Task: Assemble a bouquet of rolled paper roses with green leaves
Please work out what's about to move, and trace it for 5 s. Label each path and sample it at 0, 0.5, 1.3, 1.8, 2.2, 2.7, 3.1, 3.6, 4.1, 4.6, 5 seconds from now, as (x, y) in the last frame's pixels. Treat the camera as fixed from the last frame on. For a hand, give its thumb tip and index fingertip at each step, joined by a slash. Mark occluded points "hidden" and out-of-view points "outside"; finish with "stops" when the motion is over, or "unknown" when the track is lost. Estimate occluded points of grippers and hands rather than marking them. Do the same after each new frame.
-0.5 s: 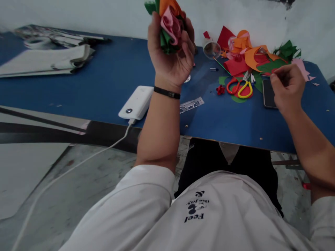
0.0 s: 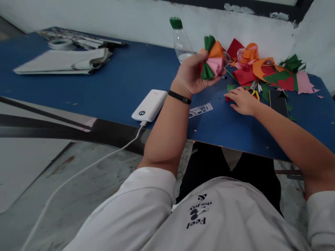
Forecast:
multicolored paper rose bouquet: (212, 59) (229, 82) (233, 87) (236, 83) (237, 90) (242, 95) (242, 95) (242, 94) (242, 93) (241, 92) (250, 91)
red rolled paper rose: (228, 98) (234, 116) (235, 114) (239, 112) (258, 92) (253, 97) (250, 100) (250, 101) (248, 105) (246, 105) (248, 103)
left hand: (206, 51)/(220, 55) (229, 74)/(232, 81) (230, 69)/(234, 81) (233, 83)/(238, 79) (238, 86)/(239, 89) (243, 93)/(241, 93) (244, 88)/(244, 90) (243, 88)/(243, 84) (240, 101)/(242, 81) (240, 97)/(243, 78) (244, 88)/(243, 80)
right hand: (232, 103)/(224, 96) (237, 117)/(237, 118) (239, 116)/(237, 117) (234, 118)/(238, 113) (260, 91)/(258, 86) (254, 90)/(250, 93) (251, 94)/(248, 95) (251, 94)/(250, 96) (246, 101)/(249, 100) (244, 102)/(247, 99) (248, 96)/(249, 98)

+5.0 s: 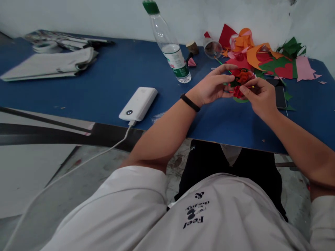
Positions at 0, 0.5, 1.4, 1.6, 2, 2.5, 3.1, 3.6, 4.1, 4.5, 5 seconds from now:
multicolored paper rose bouquet: (242, 80) (233, 77) (224, 80) (224, 78) (224, 76) (228, 83) (229, 87) (232, 91) (232, 90) (234, 95) (234, 97)
red rolled paper rose: (238, 93) (236, 101) (233, 107) (232, 107) (234, 109) (231, 107) (232, 93) (233, 98) (235, 95) (238, 95) (238, 98)
left hand: (236, 78)/(235, 69) (226, 70)/(225, 63) (229, 61)/(226, 69) unknown
right hand: (238, 86)/(242, 89) (230, 98)/(239, 95) (234, 112)/(236, 107) (233, 111)/(234, 108) (238, 113)/(233, 111) (236, 113)/(230, 108) (235, 95)/(234, 91) (235, 90)/(234, 88) (236, 88)/(235, 87) (241, 87)/(240, 79) (237, 87)/(241, 77)

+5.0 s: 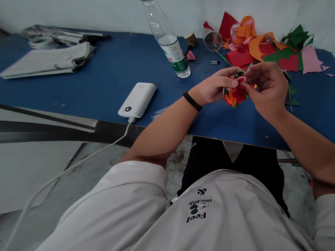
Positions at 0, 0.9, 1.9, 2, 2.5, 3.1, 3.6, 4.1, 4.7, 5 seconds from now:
multicolored paper rose bouquet: (236, 91) (237, 96) (235, 95) (236, 95) (235, 95) (240, 85) (240, 88) (237, 91) (235, 93) (238, 85)
red rolled paper rose: (240, 92) (241, 95) (240, 91) (238, 93) (238, 92) (245, 86) (244, 92) (241, 96) (238, 98) (248, 85)
left hand: (240, 78)/(242, 73) (242, 88)/(235, 88) (241, 83)/(237, 85) (238, 86)/(236, 88) (237, 80)/(236, 89) (249, 73)/(247, 72) (249, 79)/(245, 74) (247, 80)/(245, 78) (244, 83)/(246, 80) (239, 64)/(245, 77)
right hand: (238, 80)/(243, 69) (241, 90)/(242, 81) (242, 86)/(243, 81) (242, 87)/(241, 84) (236, 88)/(239, 82) (252, 79)/(247, 75) (243, 85)/(243, 83) (237, 85)/(241, 84) (232, 90)/(239, 86) (251, 84)/(247, 76)

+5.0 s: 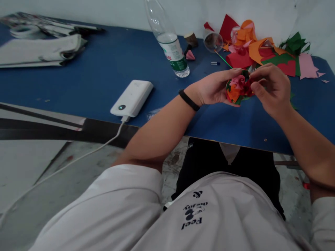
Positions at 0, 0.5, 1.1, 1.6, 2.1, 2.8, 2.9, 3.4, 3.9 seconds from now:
multicolored paper rose bouquet: (239, 88) (238, 81) (240, 79) (240, 82) (241, 81) (241, 78) (242, 78) (240, 78) (237, 90)
red rolled paper rose: (248, 88) (246, 83) (247, 70) (248, 72) (249, 72) (249, 69) (250, 70) (248, 69) (244, 80)
left hand: (240, 67)/(246, 80) (241, 72)/(243, 63) (239, 70)/(240, 66) (240, 65)/(241, 74) (237, 79)/(241, 69) (240, 88)/(244, 61) (241, 91)/(243, 62) (245, 86)/(244, 65) (243, 83)/(242, 79)
right hand: (252, 87)/(248, 79) (239, 96)/(244, 81) (248, 84)/(245, 76) (243, 90)/(242, 77) (249, 84)/(245, 77) (248, 82)/(247, 80) (250, 82)/(246, 80) (244, 86)/(240, 82) (243, 88)/(240, 94)

